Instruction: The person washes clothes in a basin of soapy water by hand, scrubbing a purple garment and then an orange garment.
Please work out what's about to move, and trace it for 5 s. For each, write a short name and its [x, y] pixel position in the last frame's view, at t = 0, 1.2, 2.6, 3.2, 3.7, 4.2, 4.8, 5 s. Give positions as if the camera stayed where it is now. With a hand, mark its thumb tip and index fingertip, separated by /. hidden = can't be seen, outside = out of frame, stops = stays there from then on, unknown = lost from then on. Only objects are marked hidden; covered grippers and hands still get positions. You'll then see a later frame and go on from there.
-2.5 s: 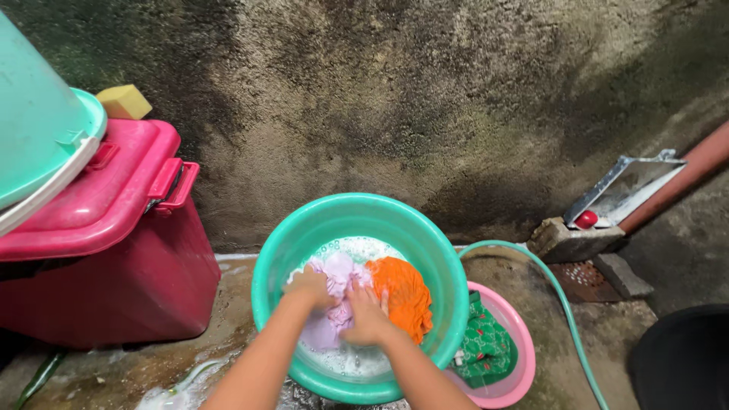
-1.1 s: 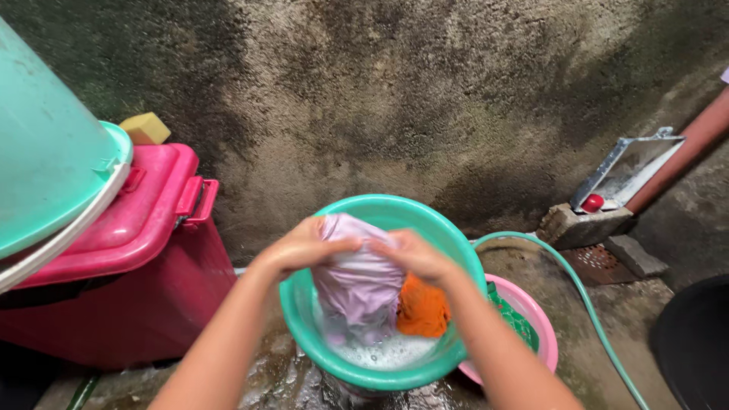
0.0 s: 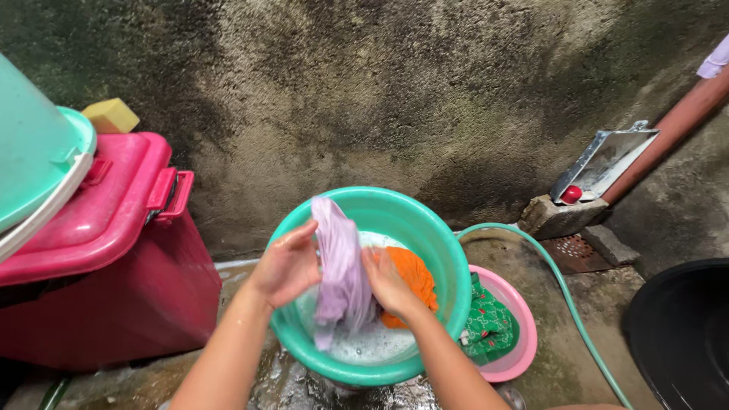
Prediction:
light purple garment: [339, 273] [336, 270] [347, 285] [345, 279] [341, 269] [355, 282] [349, 287] [360, 282]
left hand: [313, 222]/[341, 215] [319, 244]/[300, 227] [338, 262]/[325, 243] [344, 263]/[337, 248] [313, 236]/[302, 231] [352, 252]/[368, 254] [338, 219]/[329, 222] [350, 277]/[337, 272]
right hand: [365, 249]/[375, 245] [344, 288]/[342, 280] [358, 256]/[364, 231] [356, 260]/[360, 235] [408, 222]/[400, 221] [358, 209]/[363, 229] [368, 262]/[366, 264] [384, 236]/[385, 242]

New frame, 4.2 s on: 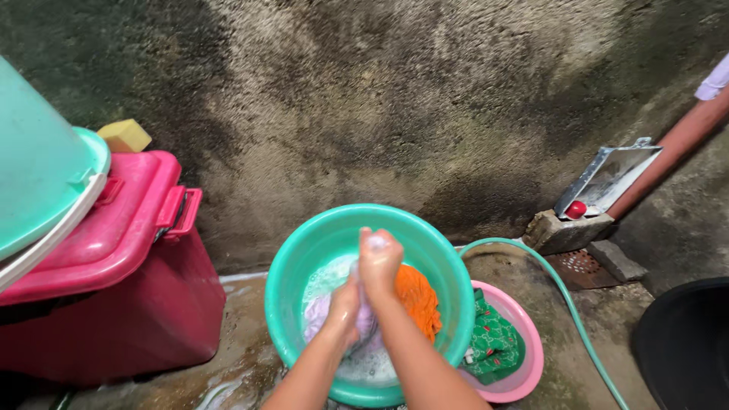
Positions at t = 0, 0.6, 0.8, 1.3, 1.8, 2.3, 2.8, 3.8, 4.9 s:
light purple garment: [355, 305] [349, 310] [361, 305] [374, 307] [355, 328] [354, 292] [339, 303] [354, 296] [349, 313]
left hand: [353, 273]/[369, 275] [339, 243]/[330, 245] [350, 301]/[338, 295] [335, 254]/[359, 263] [352, 319]/[363, 317] [335, 261]/[357, 260] [321, 247]/[340, 257] [368, 330]/[371, 338] [350, 283]/[368, 292]
right hand: [359, 232]/[363, 252] [369, 285]/[367, 286] [384, 259]/[385, 265] [332, 255]/[338, 277] [364, 250]/[372, 249] [384, 227]/[371, 228] [330, 258]/[332, 262] [329, 202]/[346, 189] [356, 235]/[360, 259]

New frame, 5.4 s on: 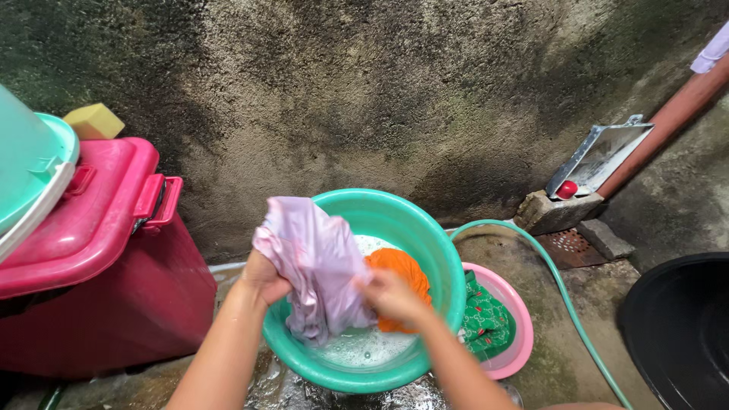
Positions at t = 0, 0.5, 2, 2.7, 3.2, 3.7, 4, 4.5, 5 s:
light purple garment: [314, 268] [319, 281] [337, 292] [338, 304] [342, 299] [345, 293] [325, 289] [344, 297] [331, 296]
left hand: [273, 210]/[317, 216] [286, 235]/[314, 239] [290, 236]/[319, 254] [328, 250]/[344, 257] [316, 251]/[343, 258] [346, 287]/[367, 294] [298, 240]/[331, 247] [327, 262]/[341, 264] [305, 249]/[321, 249]
right hand: [358, 286]/[358, 289] [350, 295]/[357, 257] [408, 222]/[398, 218] [330, 224]/[344, 215] [343, 244]/[339, 241] [333, 198]/[341, 194] [351, 263]/[343, 272] [304, 256]/[314, 273] [363, 237]/[370, 238]

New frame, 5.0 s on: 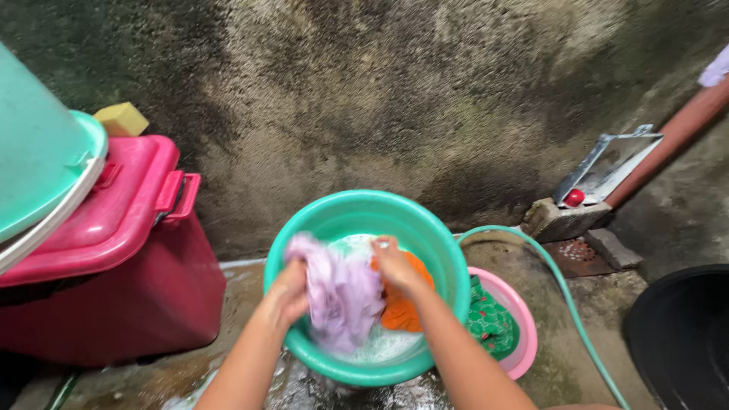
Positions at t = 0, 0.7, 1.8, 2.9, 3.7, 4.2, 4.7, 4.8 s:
light purple garment: [339, 294] [319, 291] [348, 302] [342, 274] [343, 285] [335, 270] [346, 283] [348, 281]
left hand: [316, 247]/[331, 247] [292, 242]/[321, 242] [347, 251]/[368, 261] [330, 271]/[351, 265] [323, 243]/[346, 250] [297, 208]/[319, 220] [343, 289]/[329, 265] [344, 286]/[331, 264]
right hand: [371, 238]/[377, 240] [351, 274]/[346, 265] [357, 234]/[377, 229] [363, 204]/[353, 215] [355, 240]/[353, 233] [376, 195]/[379, 213] [340, 286]/[347, 258] [341, 283]/[348, 257]

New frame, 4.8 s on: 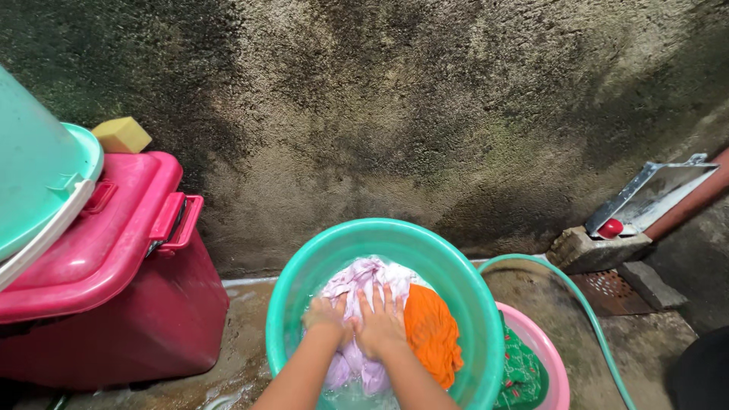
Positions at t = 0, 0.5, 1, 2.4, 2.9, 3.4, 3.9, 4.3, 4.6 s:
light purple garment: [360, 317] [351, 324] [351, 229] [362, 300] [357, 303] [361, 299] [371, 296] [355, 283] [356, 308]
left hand: [356, 323]/[342, 294] [371, 246]/[368, 243] [305, 157]/[273, 113] [323, 255]/[357, 268] [346, 255]/[366, 258] [376, 277]/[366, 269] [344, 246]/[341, 241] [325, 243]/[360, 247] [375, 278]/[363, 266]
right hand: [352, 320]/[362, 289] [348, 328]/[383, 261] [408, 249]/[400, 235] [383, 307]/[354, 307] [406, 275]/[351, 319] [345, 323]/[355, 312] [368, 291]/[360, 297] [397, 275]/[342, 284] [338, 327]/[344, 326]

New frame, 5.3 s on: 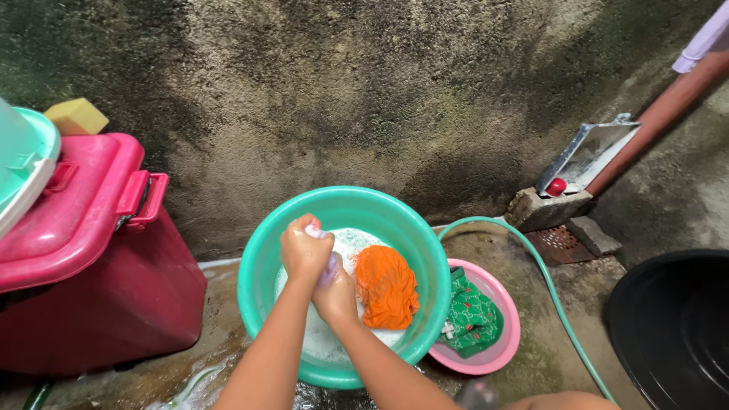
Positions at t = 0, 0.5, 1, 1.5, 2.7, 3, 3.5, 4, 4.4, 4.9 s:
light purple garment: [327, 262] [420, 206] [476, 304] stops
orange garment: [386, 287] [386, 287] [386, 287] [386, 287] [353, 245] [349, 255] [351, 289] [352, 290] [332, 275] [329, 233]
left hand: [325, 236]/[317, 231] [430, 199]/[402, 171] [444, 258]/[437, 243] [440, 225]/[443, 214] [328, 178]/[326, 177] [264, 205]/[263, 203] [344, 295]/[336, 262] [338, 296]/[331, 288] [315, 129]/[323, 129] [245, 109]/[247, 88]
right hand: [302, 275]/[319, 265] [410, 228]/[431, 213] [461, 254]/[460, 245] [445, 237]/[444, 228] [377, 233]/[368, 227] [409, 210]/[412, 208] [369, 279]/[379, 249] [362, 307]/[372, 289] [386, 208]/[393, 199] [402, 203]/[403, 193]

